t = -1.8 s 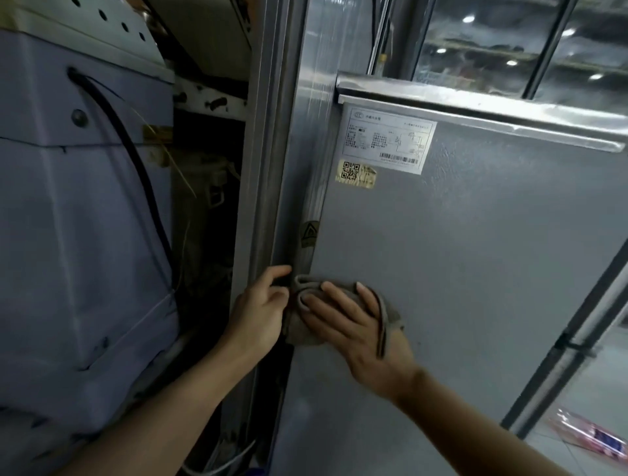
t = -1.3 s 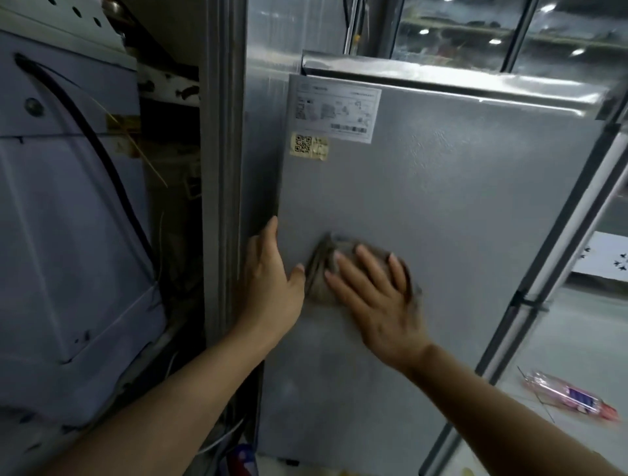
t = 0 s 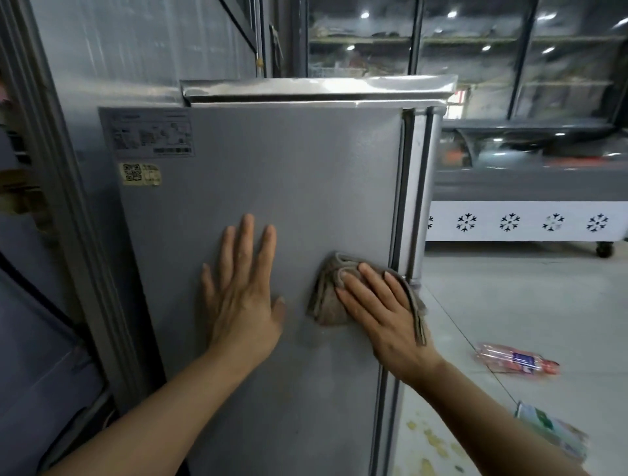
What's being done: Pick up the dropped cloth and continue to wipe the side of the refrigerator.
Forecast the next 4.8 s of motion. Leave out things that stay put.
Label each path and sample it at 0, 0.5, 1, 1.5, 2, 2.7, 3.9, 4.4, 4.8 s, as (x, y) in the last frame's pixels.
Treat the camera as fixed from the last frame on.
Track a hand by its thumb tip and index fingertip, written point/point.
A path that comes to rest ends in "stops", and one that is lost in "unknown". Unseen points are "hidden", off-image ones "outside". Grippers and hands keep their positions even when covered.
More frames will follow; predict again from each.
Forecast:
gray-brown cleaning cloth: (358, 291) (381, 254) (390, 246) (353, 289) (310, 344) (216, 296) (208, 352) (261, 392) (318, 338)
left hand: (282, 306)/(266, 227) (290, 303)/(262, 228) (290, 333)/(283, 265) (259, 358)/(274, 294) (226, 368)/(231, 300) (168, 367)/(125, 315) (180, 405)/(167, 354) (200, 403)/(155, 350) (244, 405)/(253, 335)
right hand: (371, 304)/(343, 276) (391, 285)/(387, 246) (398, 278)/(399, 241) (359, 314)/(350, 276) (316, 359)/(295, 328) (226, 317)/(207, 283) (221, 360)/(195, 345) (269, 401)/(243, 386) (322, 361)/(303, 335)

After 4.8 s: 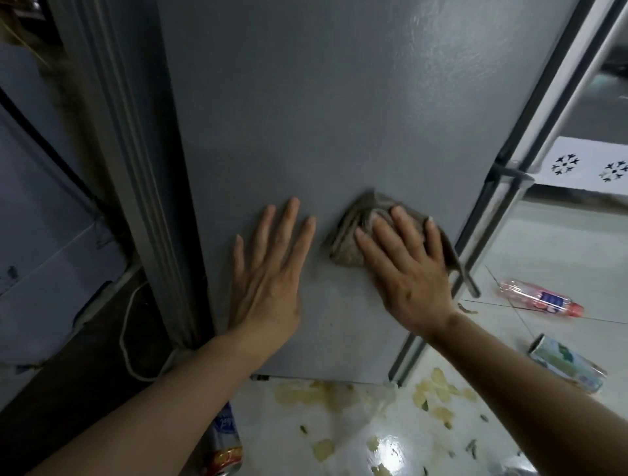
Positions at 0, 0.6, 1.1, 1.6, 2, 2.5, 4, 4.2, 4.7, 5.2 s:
gray-brown cleaning cloth: (378, 231) (422, 261) (446, 244) (414, 289) (384, 341) (326, 341) (233, 287) (239, 336) (263, 348) (286, 360)
left hand: (284, 290)/(306, 213) (291, 294)/(305, 214) (290, 293)/(299, 216) (282, 322)/(312, 259) (279, 327)/(309, 267) (243, 331)/(278, 278) (200, 365)/(200, 328) (202, 359)/(198, 327) (219, 359)/(215, 323) (230, 366)/(222, 326)
right hand: (377, 258)/(363, 224) (428, 292)/(418, 253) (450, 275)/(460, 238) (428, 311)/(424, 278) (402, 353)/(371, 332) (333, 347)/(302, 334) (237, 296)/(207, 283) (251, 341)/(221, 332) unknown

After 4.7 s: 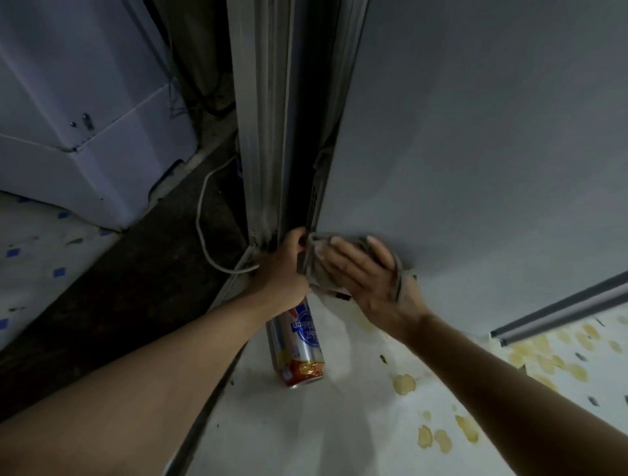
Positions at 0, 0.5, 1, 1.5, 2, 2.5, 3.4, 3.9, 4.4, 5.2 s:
gray-brown cleaning cloth: (363, 268) (387, 287) (410, 306) (465, 303) (528, 299) (523, 328) (579, 326) outside hidden hidden
left hand: (311, 268)/(308, 226) (323, 278)/(315, 232) (329, 277)/(308, 225) (334, 278)/(306, 229) (402, 322)/(466, 278) (390, 308)/(455, 274) (441, 331)/(512, 267) outside unknown

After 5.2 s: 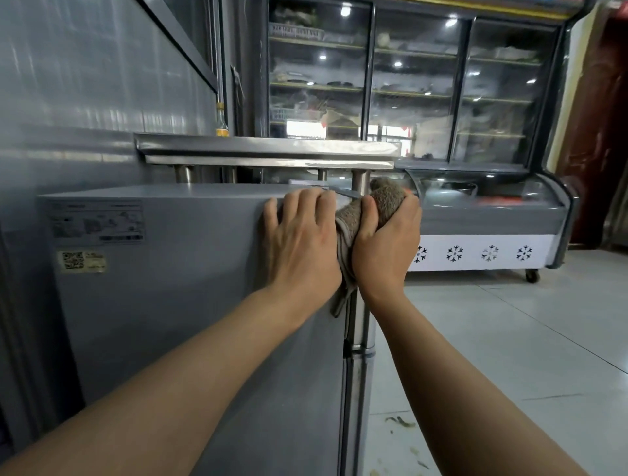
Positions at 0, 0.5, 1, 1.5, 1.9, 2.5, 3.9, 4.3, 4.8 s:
gray-brown cleaning cloth: (367, 216) (371, 263) (363, 342) (363, 383) (359, 440) outside outside outside outside
left hand: (322, 249)/(331, 195) (329, 247)/(327, 191) (313, 344)/(333, 289) (313, 404)/(338, 361) (310, 455)/(336, 416) outside/(334, 473) outside outside outside
right hand: (372, 193)/(390, 194) (371, 251)/(389, 253) (363, 331)/(381, 326) (361, 376)/(376, 370) (355, 429)/(369, 423) outside outside outside outside

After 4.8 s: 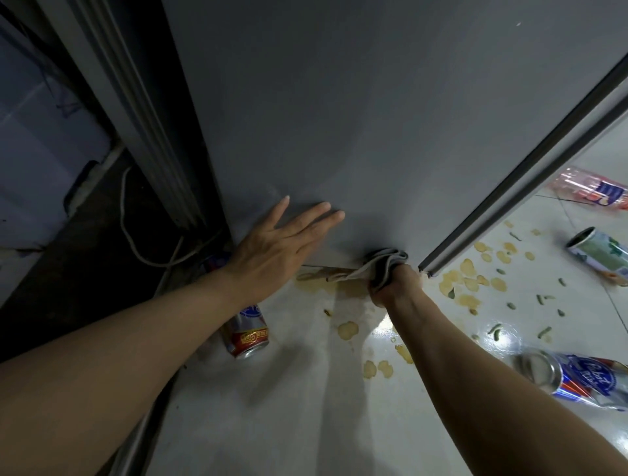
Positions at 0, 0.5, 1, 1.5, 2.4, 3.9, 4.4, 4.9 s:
gray-brown cleaning cloth: (386, 267) (257, 262) (299, 284) (516, 334) hidden outside hidden hidden
left hand: (297, 240)/(322, 225) (223, 234)/(258, 209) (236, 241)/(277, 200) (431, 275)/(487, 215) unknown
right hand: (384, 265)/(381, 254) (265, 245)/(247, 245) (289, 261)/(278, 268) (521, 296)/(505, 301) unknown

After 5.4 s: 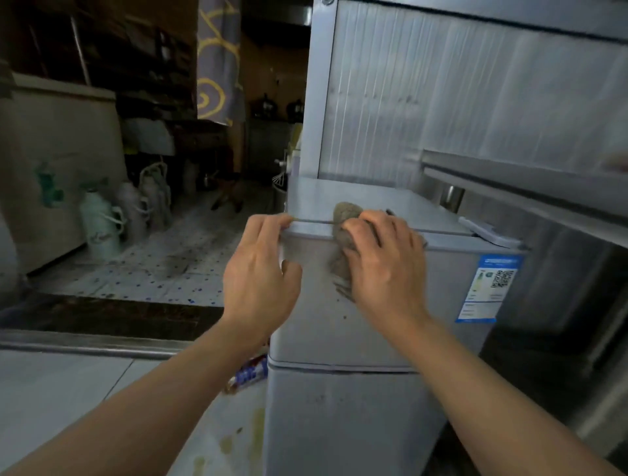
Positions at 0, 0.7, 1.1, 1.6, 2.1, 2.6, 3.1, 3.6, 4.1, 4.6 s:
gray-brown cleaning cloth: (355, 245) (354, 245) (473, 259) (485, 321) (486, 297) (458, 272) (401, 283) (348, 300) (296, 330) (290, 338)
left hand: (287, 261)/(290, 216) (294, 257)/(293, 224) (303, 244)/(291, 225) (299, 246)/(289, 221) (284, 305)/(281, 281) (283, 306)/(278, 296) (283, 305)/(276, 296) (270, 327)/(279, 311) (265, 357)/(283, 344) (246, 382)/(236, 350)
right hand: (348, 245)/(352, 228) (350, 249)/(350, 226) (481, 261)/(487, 240) (463, 330)/(483, 303) (467, 313)/(491, 281) (426, 286)/(450, 251) (388, 300)/(388, 261) (342, 322)/(325, 284) (307, 350)/(279, 318) (273, 367)/(261, 347)

